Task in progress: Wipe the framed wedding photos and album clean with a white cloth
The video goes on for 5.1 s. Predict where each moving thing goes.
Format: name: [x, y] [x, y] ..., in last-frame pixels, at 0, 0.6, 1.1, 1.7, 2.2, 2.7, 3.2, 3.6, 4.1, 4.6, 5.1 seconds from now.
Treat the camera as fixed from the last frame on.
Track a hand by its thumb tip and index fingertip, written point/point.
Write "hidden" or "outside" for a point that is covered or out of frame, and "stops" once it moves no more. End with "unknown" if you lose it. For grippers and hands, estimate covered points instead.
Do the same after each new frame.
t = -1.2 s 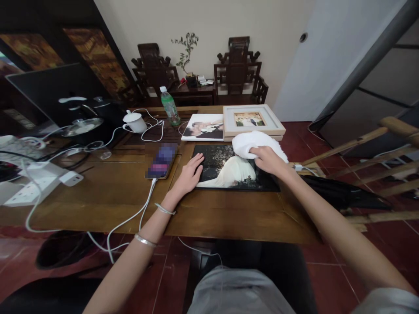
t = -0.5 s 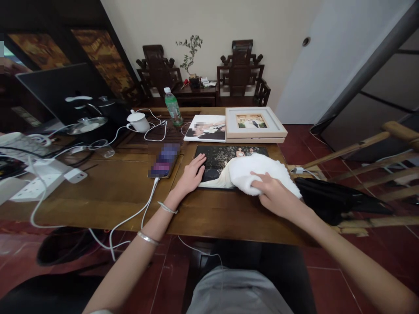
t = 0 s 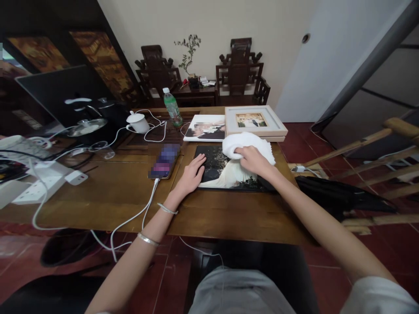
white cloth: [247, 147] [248, 179] [237, 145] [242, 181] [232, 147] [240, 187] [237, 149] [223, 167] [246, 161] [217, 144] [248, 147]
left hand: [204, 166]/[208, 159] [204, 166]/[209, 159] [203, 166]/[209, 158] [204, 166]/[209, 158] [203, 167]/[209, 158] [204, 166]/[208, 158] [204, 166]/[207, 157] [195, 158]/[201, 149] [206, 165]/[207, 155] stops
right hand: [246, 159]/[233, 156] [248, 198]/[233, 196] [234, 155]/[223, 153] [238, 200]/[226, 200] [228, 157]/[216, 154] [236, 206]/[222, 204] [232, 161]/[221, 158] [218, 184]/[207, 187] [248, 177]/[233, 176] [212, 153]/[201, 150] [248, 156]/[236, 155]

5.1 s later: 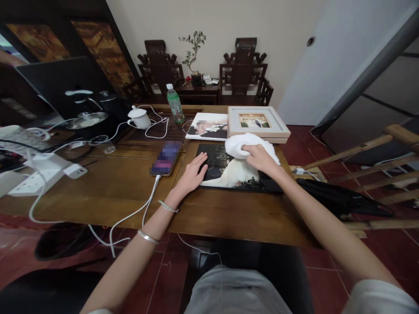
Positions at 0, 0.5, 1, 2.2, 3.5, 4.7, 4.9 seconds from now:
white cloth: [251, 147] [272, 168] [268, 160] [272, 174] [269, 179] [255, 180] [251, 158]
right hand: [251, 157]/[238, 155] [275, 187]/[258, 182] [273, 174]/[261, 175] [276, 191]/[262, 190] [273, 197]/[257, 198] [256, 197]/[239, 195] [249, 169]/[235, 167]

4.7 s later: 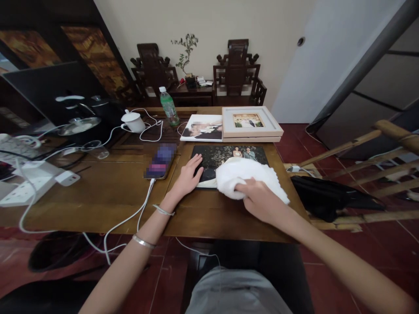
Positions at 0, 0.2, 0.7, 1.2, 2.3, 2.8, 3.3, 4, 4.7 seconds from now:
white cloth: [249, 179] [245, 158] [245, 149] [242, 184] [234, 182] [229, 145] [232, 182] [225, 157] [239, 154]
right hand: [251, 196]/[234, 195] [244, 168]/[229, 167] [242, 159]/[229, 156] [242, 200]/[227, 200] [230, 198]/[218, 199] [223, 155]/[213, 151] [232, 199]/[220, 202] [218, 169]/[208, 168] [236, 167]/[225, 165]

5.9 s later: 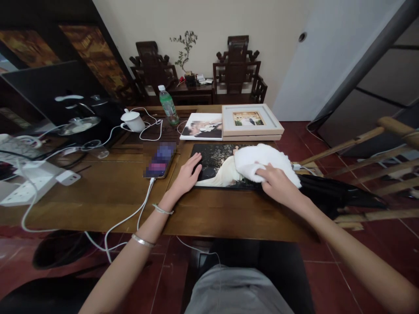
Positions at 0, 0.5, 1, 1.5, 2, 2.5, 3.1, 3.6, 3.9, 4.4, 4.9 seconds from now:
white cloth: [264, 164] [264, 164] [253, 143] [268, 173] [260, 154] [253, 143] [269, 184] [253, 144] [259, 157] [252, 161] [219, 167]
left hand: [202, 165]/[204, 157] [203, 165]/[205, 157] [203, 165]/[205, 157] [204, 166]/[205, 157] [203, 166]/[206, 158] [203, 166]/[205, 158] [203, 166]/[205, 158] [203, 166]/[205, 158] [203, 166]/[205, 158] [203, 165]/[205, 157] [180, 155]/[183, 144]
right hand: [268, 181]/[254, 180] [268, 179]/[257, 181] [262, 150]/[251, 149] [275, 192]/[262, 194] [266, 166]/[255, 168] [263, 151]/[253, 152] [278, 205]/[259, 204] [264, 152]/[254, 154] [261, 172]/[248, 171] [255, 175]/[242, 174] [202, 193]/[202, 184]

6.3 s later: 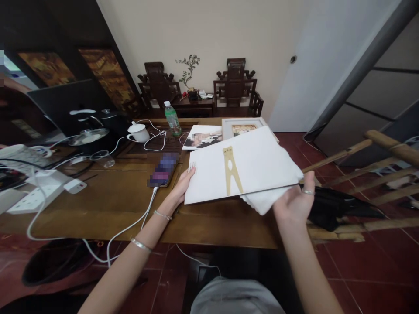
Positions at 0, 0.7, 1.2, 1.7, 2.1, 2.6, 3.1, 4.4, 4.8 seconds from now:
white cloth: [272, 188] [281, 172] [266, 181] [265, 181] [266, 187] [255, 162] [268, 192] [268, 187] [250, 159]
dark wedding photo board with white back: [239, 166] [232, 177] stops
left hand: [197, 167]/[200, 168] [198, 169]/[199, 170] [203, 176]/[197, 170] [201, 177]/[197, 171] [204, 178]/[203, 167] [203, 177]/[203, 166] stops
right hand: [309, 171]/[284, 159] [288, 195]/[281, 199] [266, 202]/[255, 202] [263, 201]/[252, 200] [264, 209]/[253, 208] [250, 177]/[241, 173] [269, 215]/[256, 213] [272, 204]/[261, 206] [242, 167]/[234, 164]

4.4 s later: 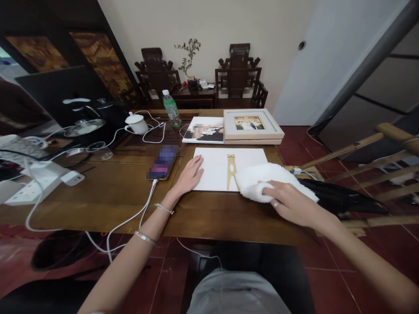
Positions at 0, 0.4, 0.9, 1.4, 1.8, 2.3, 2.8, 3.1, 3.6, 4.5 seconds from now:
white cloth: [272, 182] [253, 152] [242, 183] [237, 156] [236, 165] [234, 176] [225, 160] [231, 189] [230, 155] [231, 159]
right hand: [276, 199]/[264, 202] [245, 160]/[237, 158] [237, 206]/[223, 200] [230, 171]/[220, 166] [227, 182]/[218, 177] [225, 192]/[214, 188] [215, 175]/[208, 170] [218, 210]/[210, 206] [219, 167]/[212, 162] [224, 169]/[217, 167]

